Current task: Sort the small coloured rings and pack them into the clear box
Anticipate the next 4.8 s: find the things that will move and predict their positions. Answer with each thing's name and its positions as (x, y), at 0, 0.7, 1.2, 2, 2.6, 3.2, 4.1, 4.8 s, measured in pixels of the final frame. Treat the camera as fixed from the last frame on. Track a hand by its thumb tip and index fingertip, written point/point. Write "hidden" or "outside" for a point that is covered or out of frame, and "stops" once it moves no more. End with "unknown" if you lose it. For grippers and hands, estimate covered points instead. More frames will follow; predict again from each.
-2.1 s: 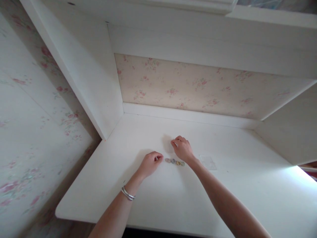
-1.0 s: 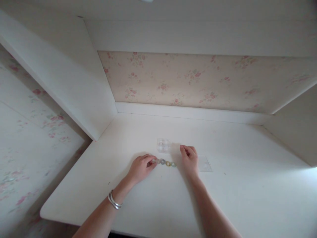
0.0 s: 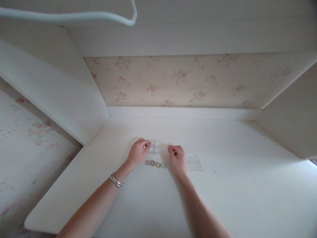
small pink ring: hidden hidden hidden (143, 160) (153, 143) hidden hidden hidden
small pink ring: hidden hidden hidden hidden hidden (145, 163) (152, 145) hidden
left hand: (150, 144)/(152, 145) (136, 154)/(138, 153) (135, 155)/(139, 156) (135, 156)/(139, 156) (135, 156)/(139, 156) (142, 165)/(145, 164) (151, 146)/(153, 146) (141, 155)/(144, 156)
right hand: (171, 147)/(168, 148) (170, 148)/(167, 149) (150, 165)/(148, 164) (145, 159)/(144, 159) (154, 143)/(154, 144) (167, 150)/(166, 151) (169, 149)/(166, 149) (169, 149)/(166, 150)

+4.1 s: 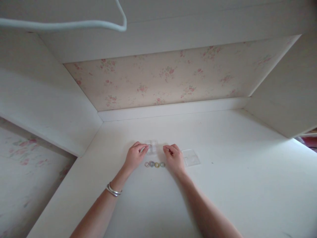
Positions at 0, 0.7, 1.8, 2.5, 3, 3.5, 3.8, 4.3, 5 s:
small pink ring: hidden hidden hidden (146, 166) (146, 166) (146, 165) (148, 150) hidden hidden
left hand: (148, 147)/(149, 147) (139, 159)/(141, 159) (136, 162)/(140, 162) (137, 162)/(141, 163) (144, 168)/(146, 168) (145, 166)/(146, 168) (147, 151)/(148, 153) (145, 147)/(146, 148) (151, 167)/(154, 166)
right hand: (166, 148)/(163, 148) (166, 148)/(163, 149) (145, 161)/(144, 161) (153, 144)/(153, 144) (165, 150)/(165, 151) stops

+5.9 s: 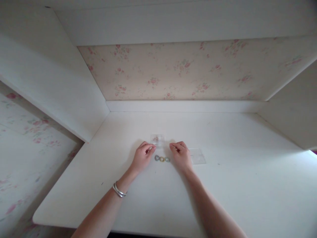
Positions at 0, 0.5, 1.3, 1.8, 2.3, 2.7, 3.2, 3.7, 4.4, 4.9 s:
small blue ring: hidden hidden (157, 157) (155, 144) hidden hidden hidden hidden hidden hidden
small blue ring: hidden hidden hidden hidden hidden (156, 158) (156, 143) hidden hidden hidden
small blue ring: hidden hidden hidden hidden hidden hidden hidden (155, 159) (155, 144) hidden
left hand: (155, 148)/(157, 148) (147, 148)/(149, 147) (152, 154)/(154, 154) (155, 161)/(159, 160) (156, 161)/(158, 162) (155, 157)/(156, 157) (154, 144)/(156, 143) (150, 153)/(152, 153) (155, 163)/(157, 164) (154, 157)/(156, 160)
right hand: (172, 145)/(169, 146) (168, 150)/(165, 150) (161, 157)/(158, 157) (157, 145)/(155, 145) (164, 148)/(162, 147) (164, 151)/(161, 151) (158, 161)/(157, 162) (158, 160)/(156, 162) (156, 144)/(155, 144) (163, 150)/(161, 150)

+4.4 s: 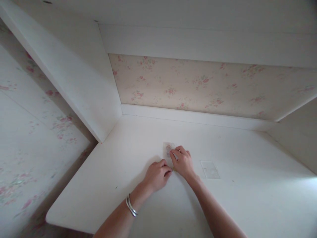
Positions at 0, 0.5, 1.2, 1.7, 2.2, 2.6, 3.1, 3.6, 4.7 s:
small blue ring: hidden (170, 166) (171, 153) hidden hidden hidden hidden hidden hidden
small blue ring: hidden (171, 170) (171, 170) (170, 169) (172, 155) hidden hidden hidden hidden
small yellow ring: hidden hidden hidden hidden hidden hidden (177, 169) (179, 170) (177, 153)
left hand: (171, 172)/(172, 174) (171, 166)/(171, 169) (167, 151)/(167, 151) (162, 157)/(163, 158) (161, 156)/(162, 157) (160, 156)/(162, 157) (165, 159)/(165, 161) (180, 173)/(180, 172) (175, 155)/(179, 153)
right hand: (172, 153)/(170, 153) (179, 160)/(177, 160) (174, 171)/(172, 173) (173, 171)/(172, 173) (173, 156)/(171, 156) (181, 154)/(179, 154) (187, 156)/(184, 157) (188, 157)/(184, 157) (186, 159)/(182, 160)

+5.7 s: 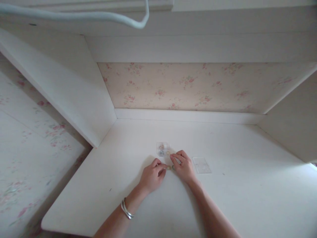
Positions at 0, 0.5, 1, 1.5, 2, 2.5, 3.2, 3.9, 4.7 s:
small yellow ring: hidden (169, 167) (169, 169) (171, 157) hidden hidden hidden hidden hidden
small yellow ring: hidden hidden hidden hidden (169, 169) (167, 169) (166, 153) hidden hidden
small yellow ring: hidden hidden hidden hidden hidden hidden (165, 169) (166, 169) (171, 153)
left hand: (164, 170)/(169, 168) (167, 171)/(170, 169) (167, 171)/(169, 172) (171, 159)/(172, 159) (163, 154)/(165, 154) (159, 160)/(160, 162) (157, 160)/(159, 163) (164, 171)/(166, 171) (170, 155)/(170, 155)
right hand: (172, 157)/(170, 157) (173, 153)/(170, 153) (176, 153)/(173, 153) (178, 152)/(174, 153) (176, 155)/(172, 157) (170, 170)/(167, 172) (168, 153)/(166, 152) (176, 161)/(174, 162) (179, 160)/(175, 160)

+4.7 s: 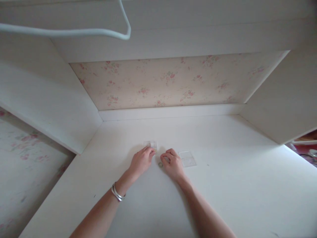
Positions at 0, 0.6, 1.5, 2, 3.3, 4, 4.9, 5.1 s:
small green ring: (160, 164) (160, 164) (155, 159) (153, 144) hidden hidden hidden hidden
small green ring: hidden hidden (151, 166) (151, 166) (155, 162) (152, 144) hidden hidden
small green ring: hidden hidden hidden hidden hidden (154, 166) (153, 154) (154, 144)
left hand: (154, 153)/(155, 153) (145, 157)/(147, 157) (142, 161)/(144, 163) (142, 161)/(144, 163) (155, 162)/(156, 163) (147, 143)/(148, 144) (132, 157)/(136, 158) (132, 157)/(136, 158)
right hand: (163, 156)/(160, 158) (162, 159)/(160, 160) (154, 159)/(153, 161) (153, 144)/(152, 145) (160, 157)/(158, 158) (157, 166)/(154, 167) (155, 155)/(153, 157) (154, 144)/(153, 145)

